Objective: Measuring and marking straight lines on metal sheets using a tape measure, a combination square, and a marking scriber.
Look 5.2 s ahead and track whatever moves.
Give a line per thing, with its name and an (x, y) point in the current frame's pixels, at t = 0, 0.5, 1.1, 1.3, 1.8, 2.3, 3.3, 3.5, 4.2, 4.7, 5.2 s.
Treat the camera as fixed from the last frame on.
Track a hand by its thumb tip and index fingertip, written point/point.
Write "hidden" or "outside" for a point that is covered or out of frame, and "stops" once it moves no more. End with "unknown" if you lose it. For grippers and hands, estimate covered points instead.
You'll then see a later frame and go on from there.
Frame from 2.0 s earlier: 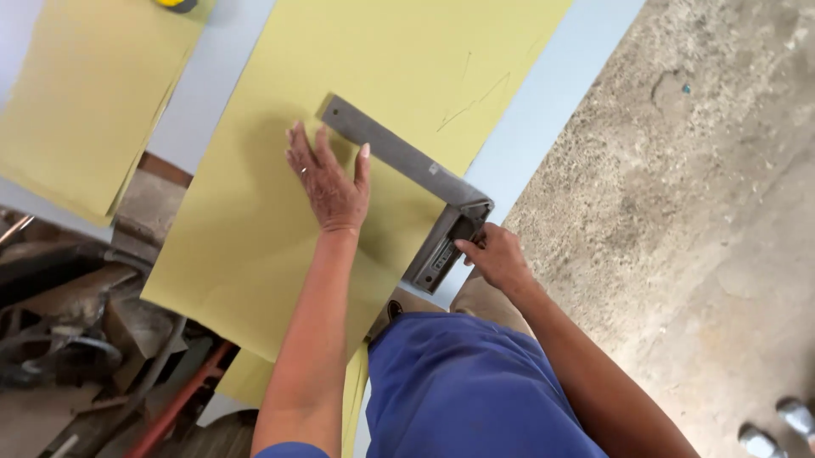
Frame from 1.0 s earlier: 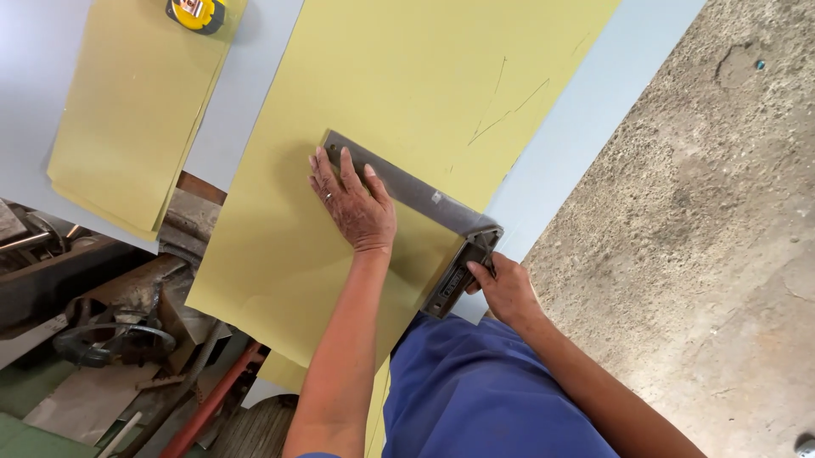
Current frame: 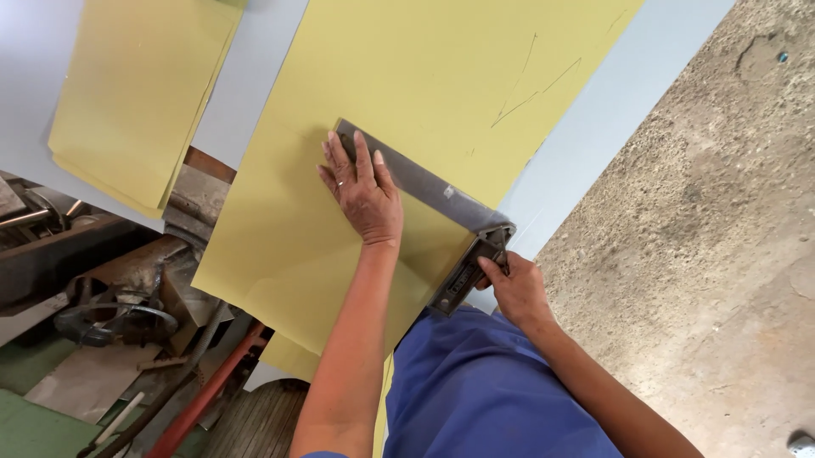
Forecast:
steel try square with black handle: (439, 193) (441, 191) (440, 192) (441, 192) (439, 199) (424, 187) (444, 194) (444, 187) (457, 166) stops
thin dark metal scriber: (504, 258) (506, 257) (506, 258) (506, 257) (518, 251) (401, 153) (528, 218) (515, 225) (534, 198) (533, 197) (538, 191)
left hand: (375, 155)/(357, 133) (380, 153)/(359, 129) (467, 219)/(378, 148) (469, 224)/(379, 150) (465, 218)/(374, 149) (466, 221)/(377, 152) (469, 222)/(376, 146) (471, 223)/(377, 146) (485, 200)/(389, 121) stops
right hand: (483, 262)/(484, 273) (485, 259)/(486, 270) (484, 258)/(485, 268) (483, 257)/(484, 267) (500, 255)/(508, 243) (424, 169)/(406, 155) (522, 242)/(527, 225) (497, 241)/(514, 255) (516, 214)/(528, 238) (518, 216)/(525, 234) (521, 211)/(526, 231)

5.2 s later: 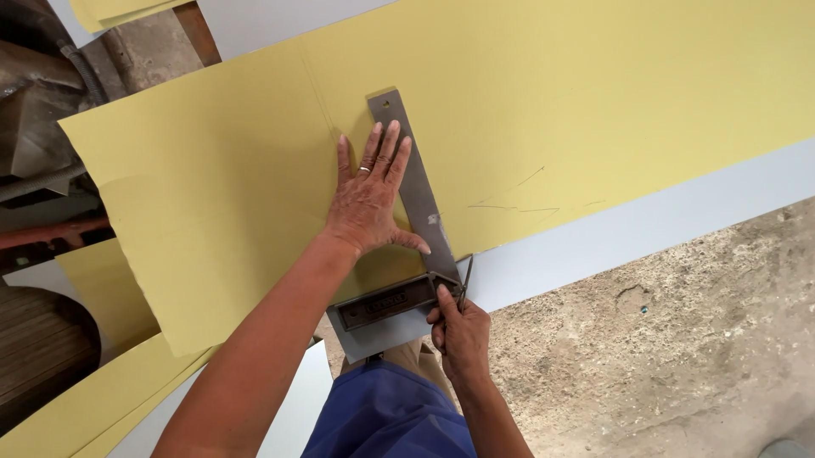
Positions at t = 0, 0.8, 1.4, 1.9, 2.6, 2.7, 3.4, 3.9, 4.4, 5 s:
steel try square with black handle: (424, 214) (424, 214) (426, 212) (428, 212) (428, 216) (428, 212) (452, 202) (456, 201) (454, 201) (461, 199)
thin dark metal scriber: (466, 282) (467, 281) (447, 177) (447, 184) (493, 282) (478, 296) (490, 281) (493, 279) (488, 279) (483, 170)
left hand: (424, 263)/(402, 138) (425, 263)/(404, 137) (426, 261)/(405, 135) (427, 262)/(406, 136) (431, 261)/(407, 135) (430, 261)/(406, 134) (454, 249)/(433, 124) (457, 248)/(435, 123) (455, 245)/(429, 125) (458, 246)/(437, 123)
right hand: (443, 289)/(435, 309) (445, 288)/(439, 308) (453, 188)/(447, 171) (452, 191)/(444, 183) (478, 298)/(482, 277) (459, 304)/(471, 295) (473, 285)/(468, 288) (477, 283)/(471, 290) (472, 284)/(469, 293) (488, 183)/(487, 159)

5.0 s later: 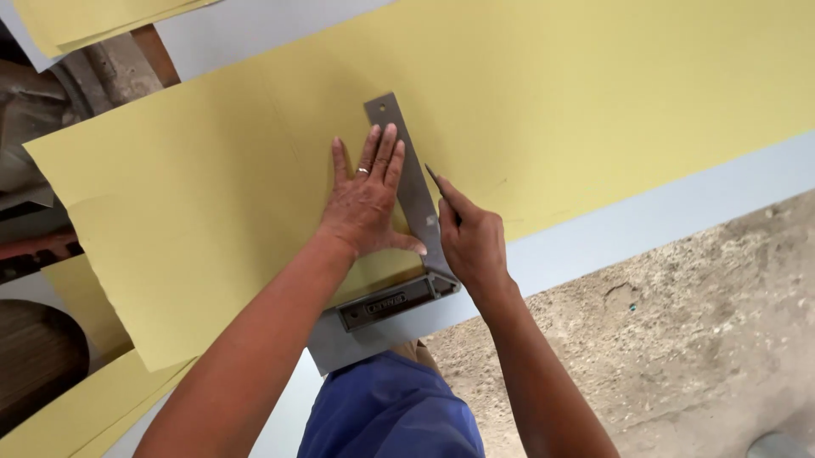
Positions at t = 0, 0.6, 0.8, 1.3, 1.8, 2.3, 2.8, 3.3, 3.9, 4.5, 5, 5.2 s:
steel try square with black handle: (422, 216) (421, 217) (423, 220) (424, 222) (441, 209) (452, 204) (454, 203) stops
thin dark metal scriber: (441, 188) (439, 193) (459, 253) (471, 291) (487, 268) (499, 265) (502, 265) (505, 265) (467, 155) (483, 216) (513, 275) (502, 263)
left hand: (420, 262)/(396, 142) (420, 264)/(396, 142) (422, 266)/(398, 145) (426, 268)/(399, 145) (446, 250)/(415, 131) (456, 243)/(426, 130) (460, 243)/(431, 128) (460, 242)/(433, 129) (454, 247)/(432, 126) (457, 245)/(433, 125) (459, 244)/(432, 127) (467, 241)/(437, 125)
right hand: (445, 201)/(445, 177) (450, 211)/(439, 190) (472, 278)/(460, 251) (465, 304)/(469, 305) (466, 280)/(475, 303) (476, 276)/(480, 294) (480, 275)/(481, 290) (481, 274)/(482, 289) (474, 165)/(469, 147) (497, 235)/(484, 216) (494, 289)/(506, 273) (485, 277)/(496, 270)

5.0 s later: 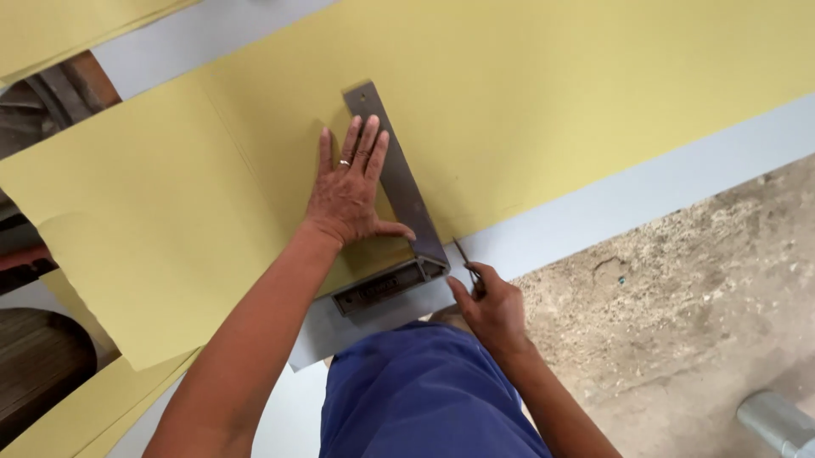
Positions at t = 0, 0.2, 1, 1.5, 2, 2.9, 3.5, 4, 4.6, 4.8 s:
steel try square with black handle: (409, 204) (413, 198) (438, 187) (439, 183) (443, 182) (438, 184) (436, 189) (463, 175) stops
thin dark metal scriber: (469, 266) (460, 255) (497, 236) (486, 233) (497, 219) (460, 184) (489, 250) (513, 237) stops
left hand: (412, 240)/(379, 128) (419, 237)/(384, 125) (445, 225)/(412, 113) (447, 223)/(411, 112) (444, 223)/(411, 111) (439, 229)/(410, 110) (442, 229)/(409, 114) (470, 214)/(440, 99) stops
right hand: (450, 280)/(463, 265) (443, 269)/(456, 261) (475, 244)/(487, 239) (464, 250)/(477, 250) (484, 230)/(490, 217) (472, 203)/(457, 182) (472, 263)/(484, 251) (493, 246)/(501, 247) stops

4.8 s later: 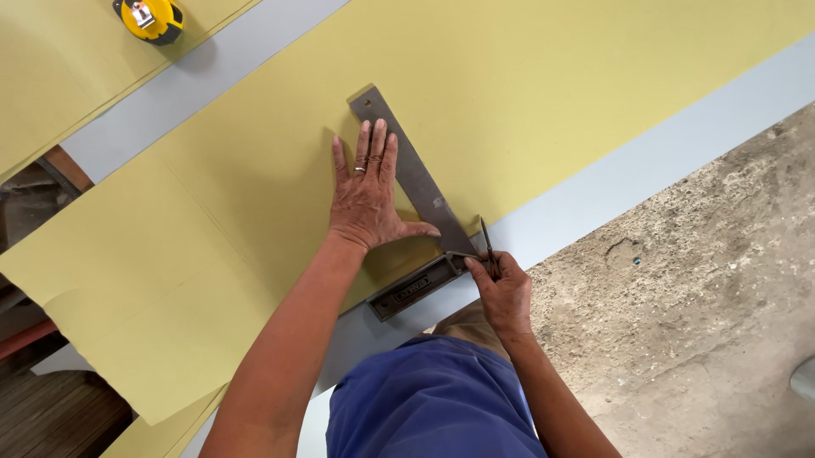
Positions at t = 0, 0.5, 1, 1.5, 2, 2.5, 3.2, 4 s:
steel try square with black handle: (427, 197) (428, 198) (429, 200) (430, 199) (432, 204) (441, 189) (453, 190) (451, 185)
thin dark metal scriber: (489, 248) (491, 250) (425, 157) (424, 147) (482, 251) (502, 239) (518, 236) (512, 236)
left hand: (437, 238)/(387, 134) (436, 239)/(387, 133) (434, 242)/(387, 132) (434, 240)/(390, 132) (439, 241)/(391, 134) (452, 227)/(400, 121) (459, 176)/(415, 109) (460, 185)/(408, 110)
right hand: (469, 263)/(478, 261) (470, 263)/(481, 258) (431, 165)/(421, 145) (432, 154)/(419, 141) (491, 264)/(480, 245) (481, 253)/(492, 254) (495, 248)/(506, 250) (491, 249)/(502, 252)

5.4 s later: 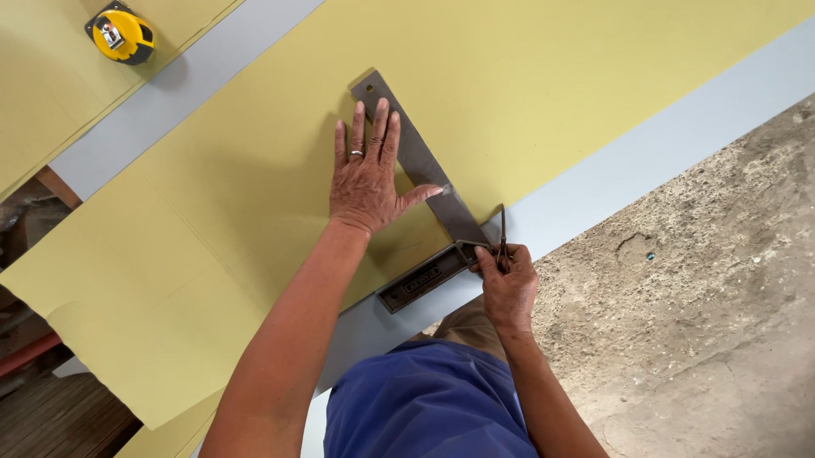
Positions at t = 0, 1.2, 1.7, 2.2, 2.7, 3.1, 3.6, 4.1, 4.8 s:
steel try square with black handle: (434, 188) (437, 186) (441, 191) (441, 193) (469, 170) stops
thin dark metal scriber: (503, 238) (434, 133) (486, 220) (516, 240) (527, 212) (526, 212) (527, 212) (477, 126) (515, 200)
left hand: (437, 191)/(391, 114) (444, 231)/(393, 114) (446, 231)/(396, 114) (449, 231)/(396, 115) (479, 211)/(423, 91) stops
right hand: (480, 250)/(490, 252) (441, 139)/(428, 126) (505, 236)/(487, 218) (498, 259)/(511, 242) (509, 231)/(518, 225) (511, 230)/(517, 223) (510, 231)/(516, 224) (484, 137)/(473, 116) (535, 216)/(515, 195)

